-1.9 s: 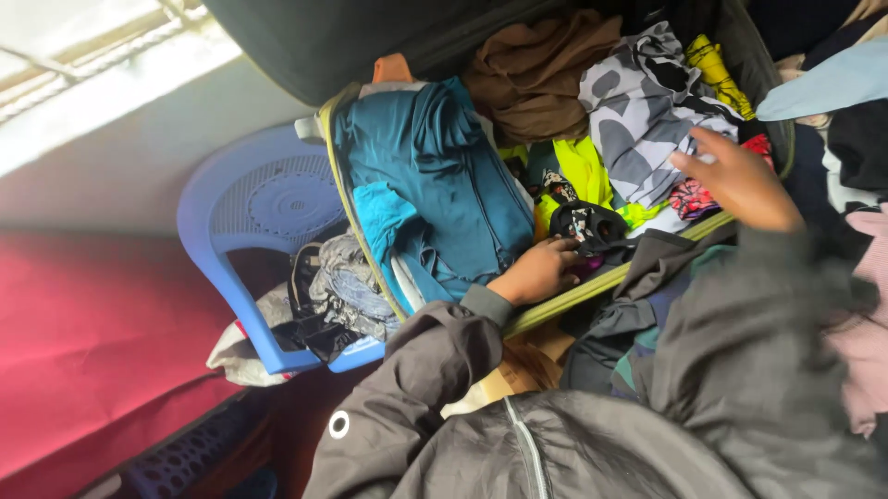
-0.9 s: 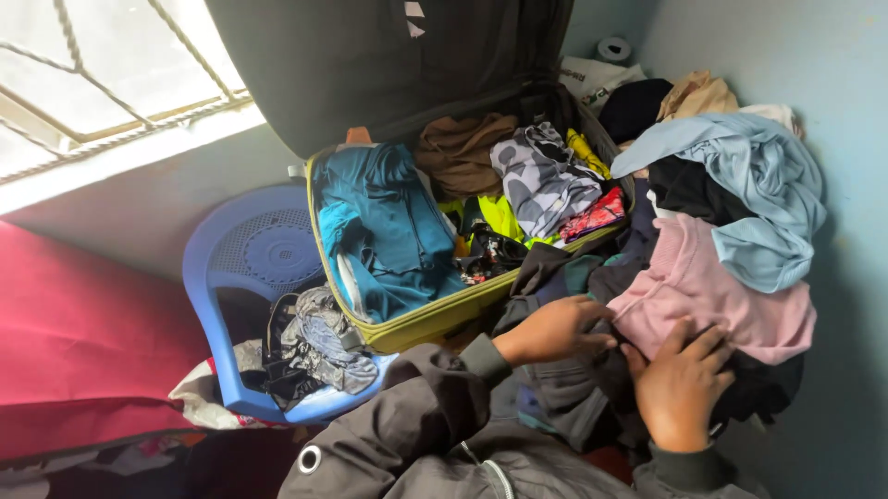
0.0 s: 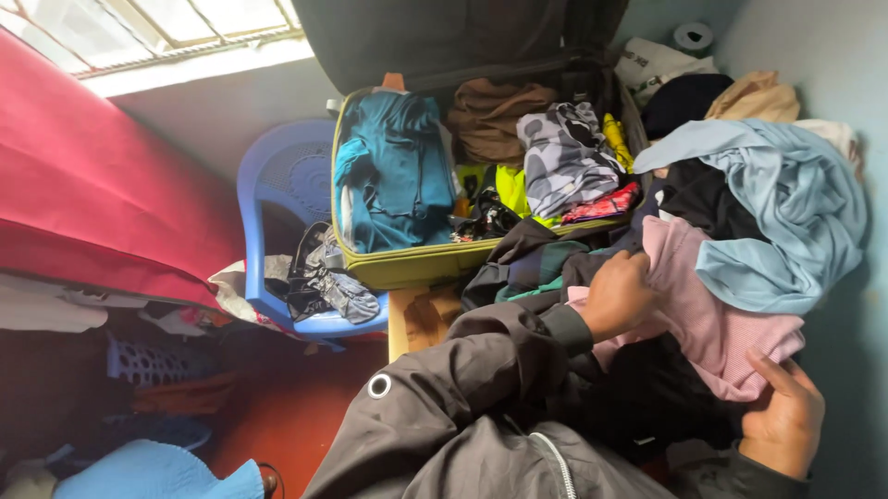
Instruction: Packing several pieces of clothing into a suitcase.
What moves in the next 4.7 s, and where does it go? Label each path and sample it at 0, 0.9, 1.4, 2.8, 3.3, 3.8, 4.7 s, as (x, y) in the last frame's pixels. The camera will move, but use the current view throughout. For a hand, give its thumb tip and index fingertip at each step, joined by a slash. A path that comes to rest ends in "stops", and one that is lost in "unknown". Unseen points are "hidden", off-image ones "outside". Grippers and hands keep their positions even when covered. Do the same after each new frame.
pink ribbed garment: (701, 312) (554, 278) (420, 153) (486, 171) (472, 157) stops
light blue ribbed garment: (780, 205) (780, 205) (780, 205) (780, 205) (746, 194) (694, 146) (312, 236)
left hand: (663, 294)/(642, 280) (522, 245)/(538, 222) (386, 110)/(395, 79) (475, 211)/(473, 191) (515, 206)/(514, 192) (542, 208)/(560, 205) (244, 257)/(253, 225)
right hand: (758, 354)/(767, 334) (612, 273)/(633, 240) (512, 180)/(499, 163) (488, 200)/(496, 161) (727, 214)/(799, 205) (687, 151)/(720, 137) (402, 237)/(394, 213)

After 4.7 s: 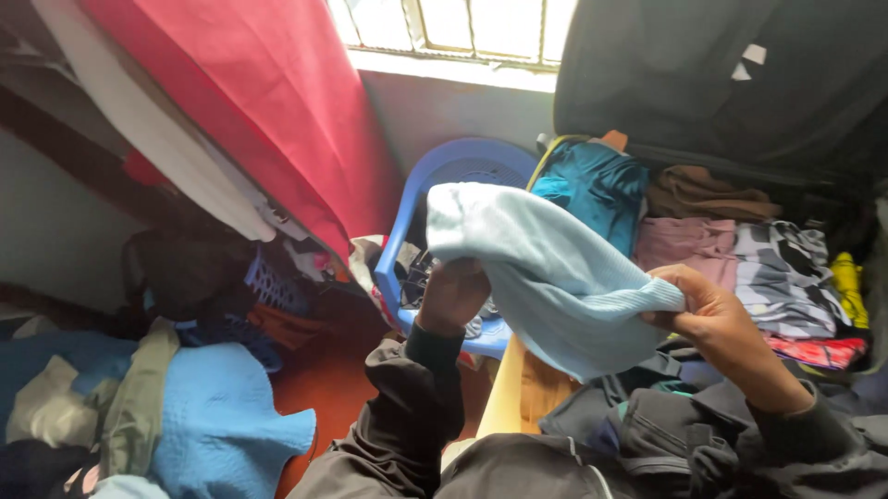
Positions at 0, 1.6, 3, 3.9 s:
light blue ribbed garment: (552, 274) (487, 298) (479, 210) (424, 302)
left hand: (482, 262)/(497, 236) (509, 220)/(545, 180) (298, 180)/(309, 200) (238, 230)/(249, 204)
right hand: (643, 319)/(636, 290) (526, 297)/(562, 197) unknown

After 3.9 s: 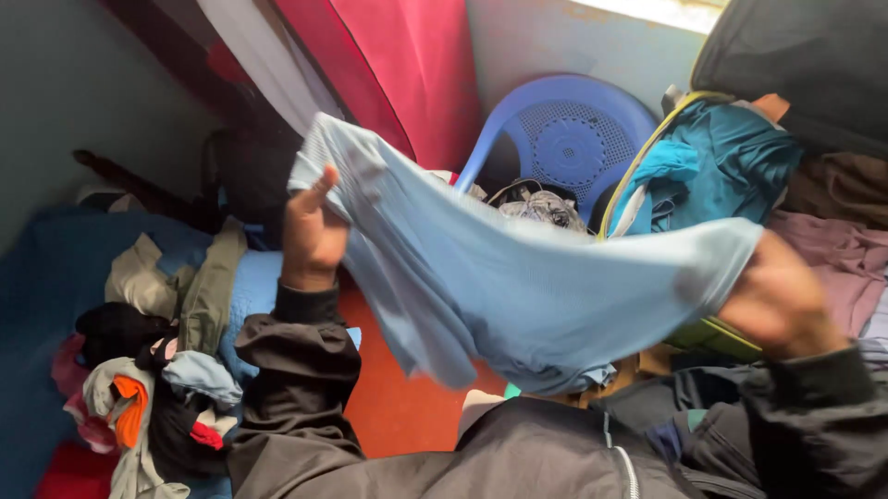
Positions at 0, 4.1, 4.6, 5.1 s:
light blue ribbed garment: (513, 284) (531, 277) (484, 321) (542, 306)
left hand: (333, 176)/(344, 148) (240, 222)/(240, 226) (492, 251)/(503, 226) (430, 277)/(434, 269)
right hand: (731, 241)/(699, 238) (730, 162)/(723, 168) (516, 268)/(501, 237) (662, 289)/(638, 249)

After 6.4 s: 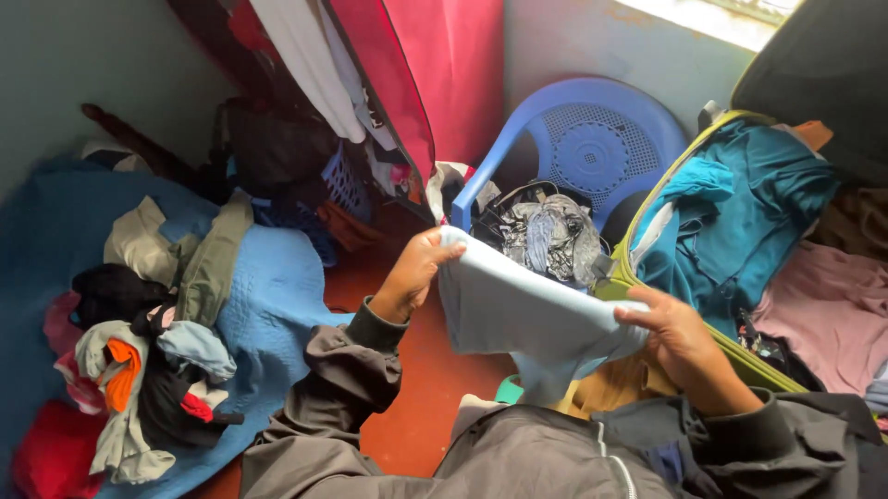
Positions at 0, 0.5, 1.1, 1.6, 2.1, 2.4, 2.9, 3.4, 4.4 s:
light blue ribbed garment: (534, 313) (580, 297) (603, 337) (635, 232) (558, 327) (750, 343) outside outside (843, 359)
left hand: (466, 247)/(470, 247) (483, 268)/(493, 254) (491, 231)/(497, 217) (461, 155)/(527, 141) (514, 284)/(521, 278) (597, 308)/(597, 243) (858, 343)/(877, 323) (875, 394)/(868, 376) (780, 417)/(800, 368)
right hand: (622, 312)/(620, 291) (677, 292)/(668, 270) (749, 293)/(734, 285) (766, 245)/(719, 227) (655, 343)/(641, 329) (842, 409)/(875, 357) outside outside (816, 322)/(878, 296)

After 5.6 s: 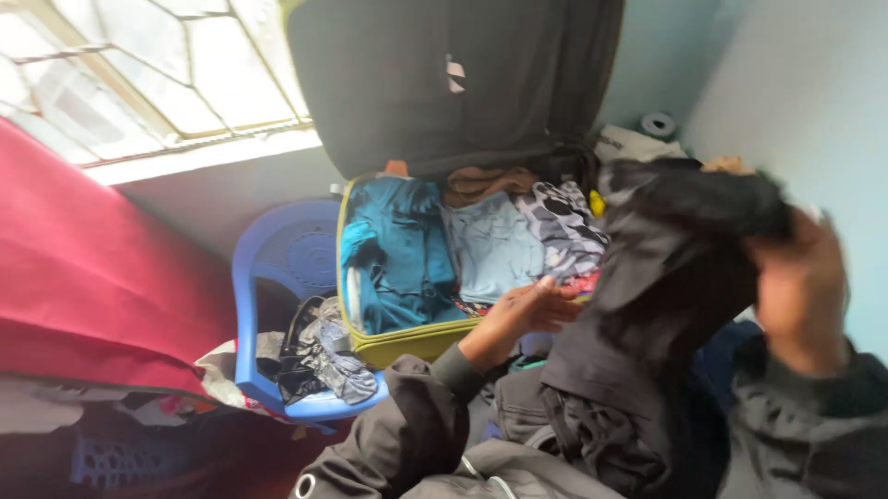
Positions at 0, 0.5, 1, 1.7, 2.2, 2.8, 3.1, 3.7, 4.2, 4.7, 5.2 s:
small black garment: (666, 263) (385, 420) (341, 414) (345, 397) (328, 366) (313, 393) (364, 378) (418, 375) (503, 203) (502, 212) (511, 219)
left hand: (546, 287)/(565, 297) (387, 332)/(418, 335) (295, 363)/(336, 364) (323, 370)/(332, 365) (252, 396)/(243, 369) (230, 383)/(233, 362) (315, 417)/(324, 401) (367, 394)/(367, 377) (470, 223)/(462, 218) (496, 247)/(501, 235) (512, 254)/(512, 227)
right hand: (737, 248)/(727, 217) (431, 400)/(417, 340) (394, 345)/(379, 338) (340, 372)/(322, 364) (325, 311)/(306, 277) (341, 312)/(334, 302) (405, 361)/(395, 361) (501, 352)/(459, 327) (538, 200)/(552, 189) (514, 217)/(508, 200) (519, 279)/(517, 251)

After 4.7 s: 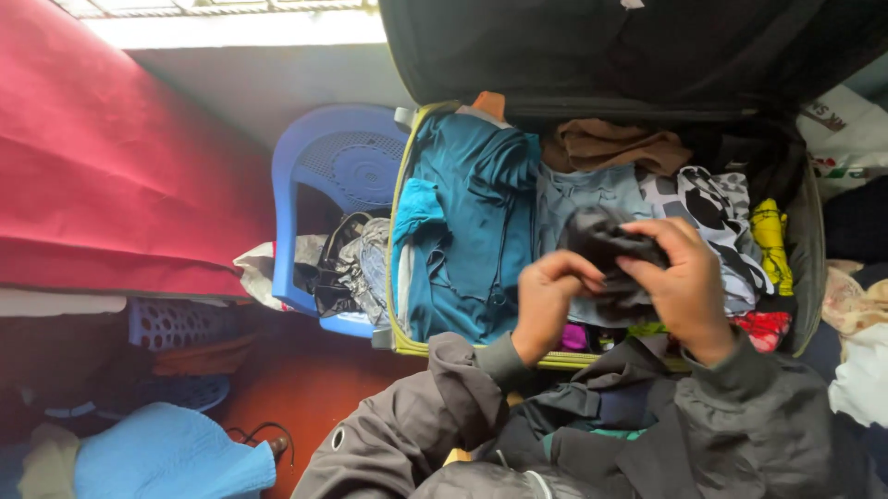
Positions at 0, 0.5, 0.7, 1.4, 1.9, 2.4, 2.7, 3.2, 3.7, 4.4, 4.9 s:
small black garment: (610, 261) (608, 218) (599, 211) (570, 251) (570, 251) (570, 251) (570, 251) hidden hidden hidden hidden
large charcoal-black garment: (638, 441) (638, 441) (638, 441) (638, 441) (655, 451) (736, 409) (613, 402) (569, 349) (575, 309) (598, 221) (585, 247)
left hand: (581, 287)/(594, 275) (591, 257)/(603, 222) (586, 254)/(604, 227) (614, 383)/(620, 360) (646, 471)/(632, 424) outside (538, 439)/(574, 411) (493, 464)/(507, 433) (463, 357)/(469, 321) (562, 240)/(527, 185) (579, 288)/(560, 231)
right hand: (624, 263)/(624, 233) (589, 293)/(599, 255) (582, 287)/(596, 250) (814, 473)/(832, 408) outside outside outside/(682, 448) (571, 425)/(580, 396) (666, 434)/(689, 401) (617, 239)/(663, 195) (581, 257)/(608, 214)

